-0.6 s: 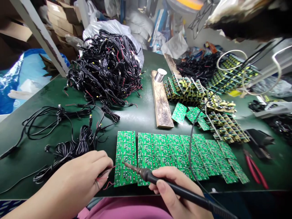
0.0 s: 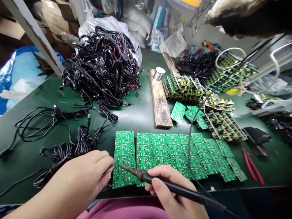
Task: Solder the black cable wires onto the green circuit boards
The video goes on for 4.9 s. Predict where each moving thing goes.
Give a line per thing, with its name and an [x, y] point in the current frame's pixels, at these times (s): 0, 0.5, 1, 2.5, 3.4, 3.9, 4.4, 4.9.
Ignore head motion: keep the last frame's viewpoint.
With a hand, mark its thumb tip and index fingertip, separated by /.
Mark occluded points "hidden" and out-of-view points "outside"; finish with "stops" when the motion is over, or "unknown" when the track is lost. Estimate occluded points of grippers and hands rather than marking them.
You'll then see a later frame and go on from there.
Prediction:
black soldering iron: [170, 186] [161, 191] hidden [173, 177] [159, 170] [159, 171] [164, 169] [165, 169]
bundled black cable with yellow-tipped plug: [83, 140] [83, 140] [83, 140] [85, 133] stops
left hand: [109, 166]/[109, 175] [108, 166]/[108, 176] [108, 167]/[106, 174] [111, 153]/[111, 159] [109, 153]/[108, 161] [109, 153]/[107, 161] [109, 154]/[108, 162] [112, 152]/[110, 159]
right hand: [152, 179]/[147, 177] [146, 187]/[143, 179] unknown

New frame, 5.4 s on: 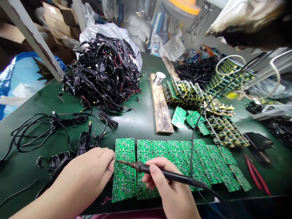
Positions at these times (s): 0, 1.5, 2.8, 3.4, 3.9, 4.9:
black soldering iron: [162, 173] [173, 181] [157, 164] [209, 142] [193, 128] [169, 161]
bundled black cable with yellow-tipped plug: [84, 142] [85, 135] stops
left hand: [111, 159]/[109, 169] [107, 156]/[106, 162] [112, 148]/[110, 154] [114, 149]/[110, 155] [111, 148]/[109, 154] [114, 145]/[112, 151]
right hand: [150, 162]/[144, 170] [157, 173]/[152, 171] [142, 157]/[136, 158] [189, 132]/[184, 132] [182, 120]/[178, 122] [156, 154]/[151, 154]

